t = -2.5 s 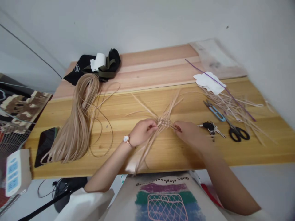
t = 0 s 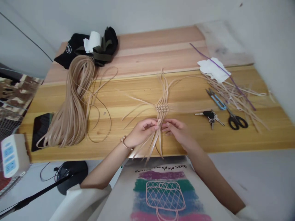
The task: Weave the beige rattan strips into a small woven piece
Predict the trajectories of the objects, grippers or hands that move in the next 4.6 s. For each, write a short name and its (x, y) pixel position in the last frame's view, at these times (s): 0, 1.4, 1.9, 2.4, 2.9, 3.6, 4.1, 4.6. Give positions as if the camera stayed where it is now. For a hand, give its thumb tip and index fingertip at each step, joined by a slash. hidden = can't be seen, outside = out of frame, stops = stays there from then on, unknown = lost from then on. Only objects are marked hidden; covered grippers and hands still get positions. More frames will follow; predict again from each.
small woven piece of beige rattan strips: (162, 109) (161, 111) (160, 108) (160, 108) (160, 113) stops
left hand: (161, 127)/(159, 129) (157, 124)/(155, 125) (152, 116)/(152, 117) (156, 119)/(154, 120) (158, 134)/(155, 135) (159, 133)/(157, 135) unknown
right hand: (166, 123)/(164, 122) (157, 129)/(161, 123) (162, 121)/(162, 117) (163, 123)/(161, 121) (163, 129)/(164, 129) (172, 126)/(170, 129) (175, 105)/(174, 105) (163, 109)/(159, 110)

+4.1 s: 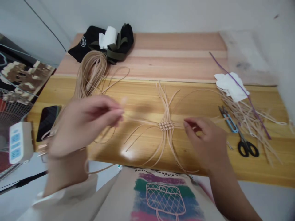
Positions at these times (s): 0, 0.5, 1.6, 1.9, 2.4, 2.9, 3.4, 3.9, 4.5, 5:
right hand: (186, 124)/(183, 123) (170, 121)/(166, 121) (167, 121)/(166, 122) (168, 119)/(166, 115) (171, 116)/(171, 116) (171, 115)/(170, 115) (172, 115)/(169, 116) (170, 116)/(168, 116) (169, 117)/(170, 110) (170, 116)/(172, 113)

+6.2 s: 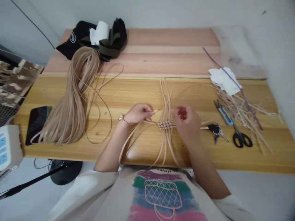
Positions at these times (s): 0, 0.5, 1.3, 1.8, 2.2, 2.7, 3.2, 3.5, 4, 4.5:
small woven piece of beige rattan strips: (165, 125) (163, 122) (161, 116) (162, 123) (159, 122) (159, 123) (164, 122) (162, 123) (161, 131) (164, 127)
left hand: (155, 114)/(152, 114) (151, 112)/(147, 112) (141, 123)/(138, 122) (161, 137)/(158, 137) (165, 136)/(161, 134) (161, 132)/(157, 131) (162, 137)/(158, 138) (162, 150)/(159, 149) (151, 161)/(149, 163) (156, 121)/(154, 124)
right hand: (170, 113)/(174, 108) (165, 124)/(163, 125) (161, 114)/(159, 116) (165, 137)/(164, 129) (162, 139)/(161, 125) (164, 143)/(162, 136) (164, 139)/(163, 131) (168, 142)/(165, 136) (172, 150)/(165, 141) (177, 133)/(172, 132)

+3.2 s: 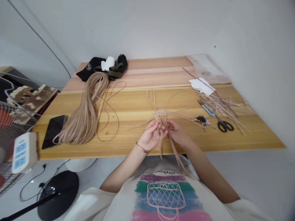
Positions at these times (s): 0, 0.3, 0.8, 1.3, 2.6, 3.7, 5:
small woven piece of beige rattan strips: (161, 115) (160, 116) (161, 125) (162, 119) stops
left hand: (161, 123)/(158, 125) (163, 135)/(160, 136) (155, 148)/(153, 150) (155, 117)/(154, 120) (160, 110)/(158, 112) (159, 111)/(157, 114) (162, 114)/(162, 114)
right hand: (163, 130)/(162, 125) (167, 132)/(164, 129) (172, 141)/(165, 135) (172, 120)/(168, 122) (165, 114)/(164, 118) (161, 109)/(162, 111) (160, 109)/(160, 109)

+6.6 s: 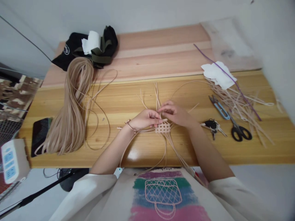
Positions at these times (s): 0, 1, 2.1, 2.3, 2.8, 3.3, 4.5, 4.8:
right hand: (164, 113)/(158, 113) (166, 122)/(164, 123) (153, 127)/(151, 128) (159, 125)/(157, 124) (165, 118)/(164, 118) (166, 119)/(166, 118) (162, 125)/(162, 123) (163, 120)/(165, 115)

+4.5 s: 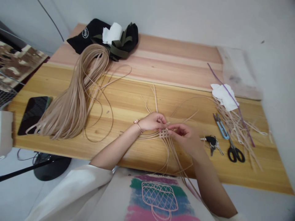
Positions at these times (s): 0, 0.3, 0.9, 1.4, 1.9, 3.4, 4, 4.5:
small woven piece of beige rattan strips: (165, 133) (165, 134) (165, 134) (166, 134) (166, 134) (167, 135) (169, 134) (170, 133)
left hand: (167, 128)/(165, 126) (169, 128)/(166, 127) (168, 129)/(165, 128) (169, 130)/(166, 129) (170, 130)/(166, 128) (170, 123)/(167, 127) stops
right hand: (168, 131)/(168, 129) (169, 126)/(170, 122) (170, 122)/(167, 126) (178, 111)/(170, 109) (170, 122)/(169, 124) (168, 119)/(169, 120) (172, 127)/(173, 125) (173, 127)/(172, 128)

